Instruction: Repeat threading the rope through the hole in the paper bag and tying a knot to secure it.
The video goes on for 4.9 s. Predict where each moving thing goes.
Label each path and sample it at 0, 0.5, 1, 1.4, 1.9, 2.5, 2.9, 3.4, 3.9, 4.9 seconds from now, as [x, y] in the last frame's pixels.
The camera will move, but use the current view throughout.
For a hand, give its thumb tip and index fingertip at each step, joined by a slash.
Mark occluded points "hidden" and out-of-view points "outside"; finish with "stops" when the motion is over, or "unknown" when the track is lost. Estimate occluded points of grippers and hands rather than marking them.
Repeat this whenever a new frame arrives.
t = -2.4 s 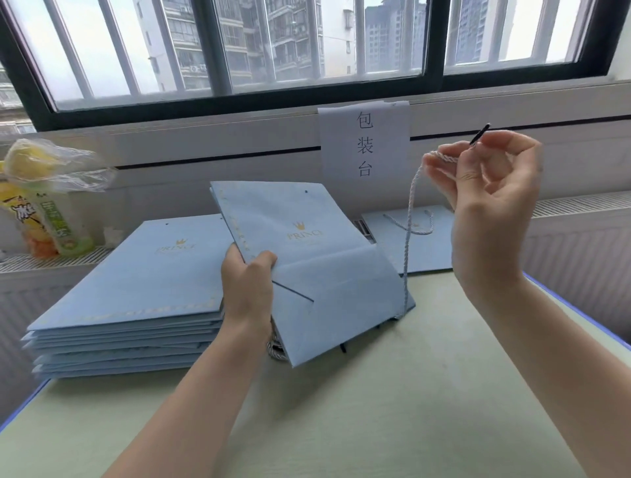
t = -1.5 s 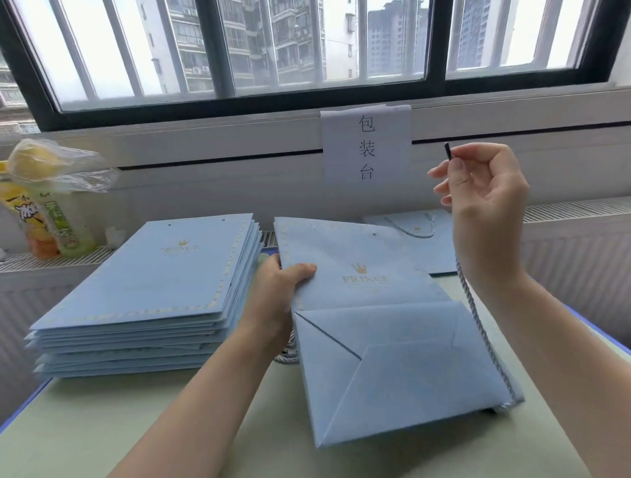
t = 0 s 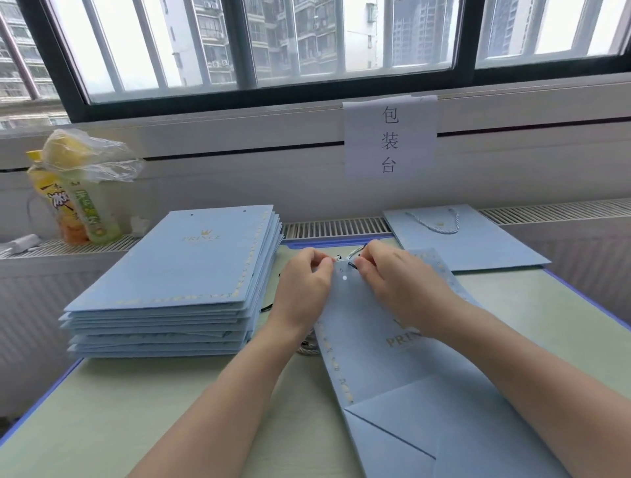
light blue paper gift bag: [424, 379] [421, 386] [421, 390] [419, 397] [429, 380] [441, 386] [450, 392] [450, 392] [454, 402] [443, 407]
silver twisted rope with black tips: [357, 264] [411, 340] [405, 342] [401, 346] [419, 334] [380, 229] [373, 221] [398, 255] [408, 328] [371, 363]
left hand: [326, 256]/[334, 264] [313, 245]/[326, 277] [318, 246]/[319, 286] [323, 243]/[318, 280] [324, 242]/[299, 275] [332, 274]/[316, 289] [365, 255]/[372, 256] [371, 272]/[352, 310] [359, 297]/[366, 276] [354, 292]/[354, 300]
right hand: [355, 254]/[367, 268] [342, 277]/[358, 292] [335, 280]/[351, 292] [329, 281]/[345, 284] [340, 307]/[351, 308] [401, 201]/[391, 225] [391, 226]/[369, 229] [428, 198]/[411, 222] [408, 267]/[377, 253] [365, 264]/[381, 276]

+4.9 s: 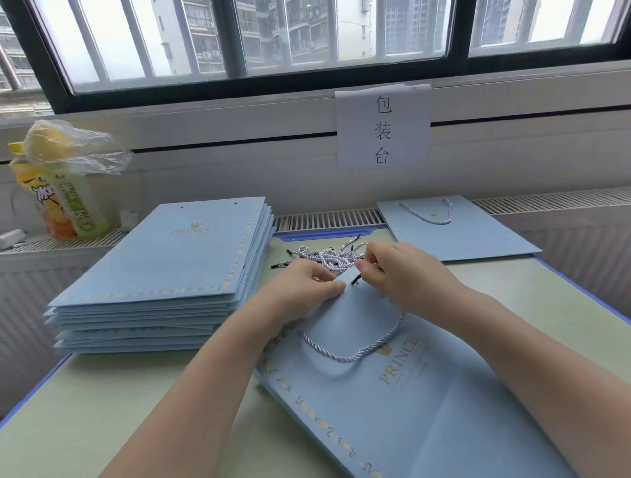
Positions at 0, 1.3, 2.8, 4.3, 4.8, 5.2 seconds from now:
light blue paper gift bag: [434, 394] [421, 395] [408, 326] [425, 175] [370, 302] [382, 349]
silver twisted rope with black tips: [363, 353] [352, 361] [384, 268] hidden hidden hidden
left hand: [345, 282]/[346, 291] [334, 288]/[350, 287] [306, 238]/[298, 260] [280, 229]/[297, 205] [278, 208]/[280, 214] [319, 247]/[329, 248]
right hand: [357, 254]/[373, 266] [344, 266]/[334, 276] [400, 211]/[395, 209] [502, 149]/[498, 150] [402, 215]/[392, 216] [400, 212]/[421, 248]

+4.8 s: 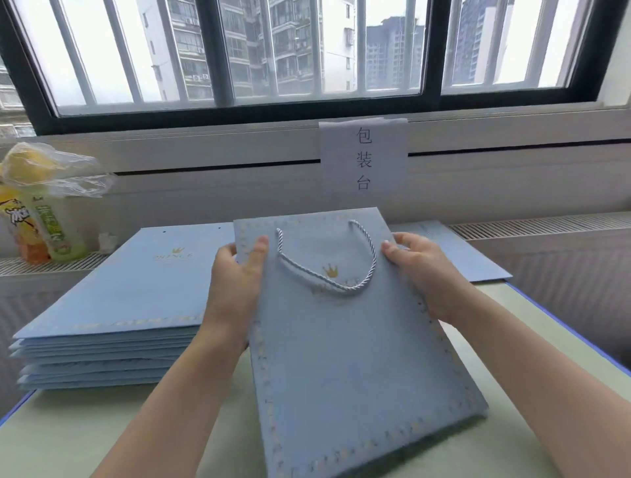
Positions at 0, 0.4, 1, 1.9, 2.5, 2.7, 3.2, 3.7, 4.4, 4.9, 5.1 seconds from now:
light blue paper gift bag: [350, 330] [362, 378] [368, 419] [384, 406] [376, 359] [370, 344] [318, 280] [283, 249] [352, 210] [447, 222] [438, 241]
left hand: [260, 237]/[263, 242] [300, 275]/[310, 276] [303, 276]/[287, 303] [311, 262]/[303, 259] [328, 278]/[340, 286] [317, 267]/[328, 275] [260, 239]/[272, 243] [206, 240]/[223, 256] [299, 258]/[275, 235] [312, 301]/[309, 281] [312, 301]/[310, 284]
right hand: [381, 243]/[371, 244] [379, 240]/[400, 275] [333, 280]/[371, 305] [350, 251]/[386, 284] [421, 231]/[432, 268] [413, 231]/[410, 247] [343, 268]/[347, 276] [386, 248]/[401, 247] [364, 250]/[359, 263] [438, 254]/[436, 260] [444, 271]/[439, 266]

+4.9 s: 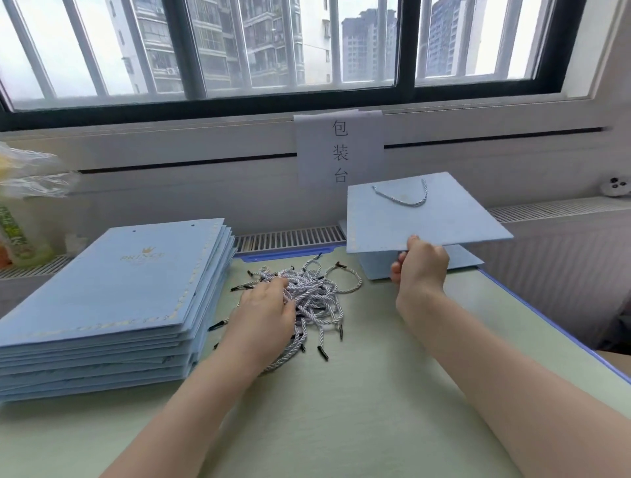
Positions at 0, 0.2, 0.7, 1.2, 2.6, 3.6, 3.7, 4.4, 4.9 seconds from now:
light blue paper gift bag: [419, 212] [412, 231] [400, 242] [404, 240] [398, 241] stops
light blue paper gift bag: [120, 278] [120, 278] [120, 278] [120, 278] [120, 278] [111, 281] [110, 281] [176, 268] [296, 267]
silver twisted rope with black tips: hidden hidden hidden hidden [305, 256] [335, 315] [336, 316] [342, 316] hidden
left hand: [288, 295]/[286, 275] [289, 295]/[287, 279] [289, 296]/[288, 281] [290, 296]/[289, 278] [289, 258]/[286, 273] [193, 274]/[178, 280] [193, 272]/[180, 281] [233, 257]/[226, 277] [301, 271]/[300, 260]
right hand: [411, 244]/[409, 249] [418, 261]/[413, 255] [414, 265]/[414, 256] [416, 266]/[417, 258] [313, 256]/[315, 281] [306, 280]/[286, 281] [307, 279]/[288, 281] [324, 273]/[307, 268] [361, 243]/[344, 252]

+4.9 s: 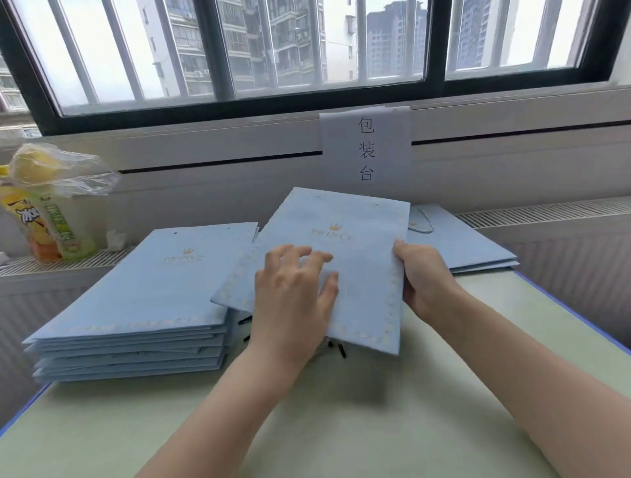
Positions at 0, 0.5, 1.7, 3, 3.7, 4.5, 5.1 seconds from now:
light blue paper gift bag: [325, 264] [370, 322] [414, 388] [412, 389] [395, 388] stops
silver twisted rope with black tips: hidden hidden [356, 246] [444, 311] [425, 302] [431, 313] [430, 311]
left hand: [330, 268]/[328, 258] [278, 250]/[274, 243] [316, 262]/[325, 272] [308, 279]/[308, 274] [291, 250]/[275, 285] [299, 247]/[293, 287] [296, 256]/[275, 291]
right hand: [389, 242]/[372, 250] [418, 237]/[411, 255] [405, 235]/[389, 227] [332, 274]/[335, 279] [318, 269]/[327, 274] [312, 278]/[310, 277] [315, 280]/[313, 279]

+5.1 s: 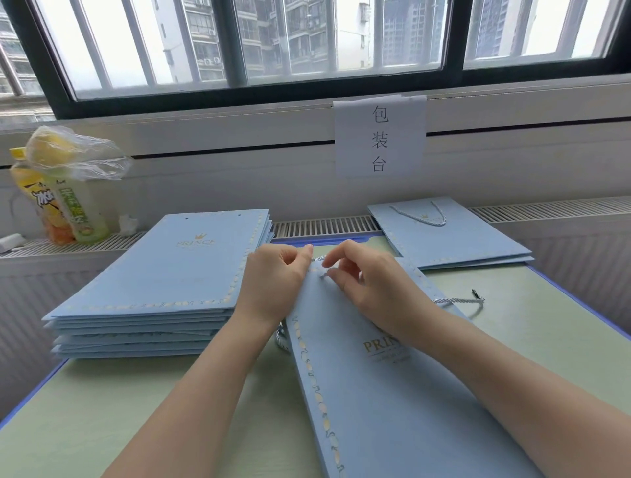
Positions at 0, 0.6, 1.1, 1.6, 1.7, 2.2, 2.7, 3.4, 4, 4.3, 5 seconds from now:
light blue paper gift bag: [404, 379] [408, 382] [406, 387] [410, 393] [411, 394] [407, 402] [403, 408] [394, 409] [396, 414] stops
silver twisted rope with black tips: [444, 302] [338, 259] [364, 234] [387, 258] [388, 269] [374, 295] [370, 316] [341, 325] [339, 332] [342, 329] [345, 340]
left hand: [309, 244]/[287, 277] [322, 263]/[329, 255] [322, 240]/[335, 252] [344, 287]/[347, 264] [342, 281]/[341, 262] [325, 258]/[327, 268] [350, 293]/[344, 296] [329, 289]/[340, 290] [326, 299]/[339, 304] [329, 267]/[342, 303] [336, 281]/[332, 299]
right hand: [327, 268]/[325, 266] [342, 236]/[337, 236] [407, 225]/[390, 217] [408, 209]/[402, 227] [414, 225]/[390, 220] [396, 224]/[383, 218] [358, 272]/[351, 276] [342, 275]/[331, 275] [334, 291]/[331, 295] [333, 287]/[336, 280] [338, 299]/[338, 296]

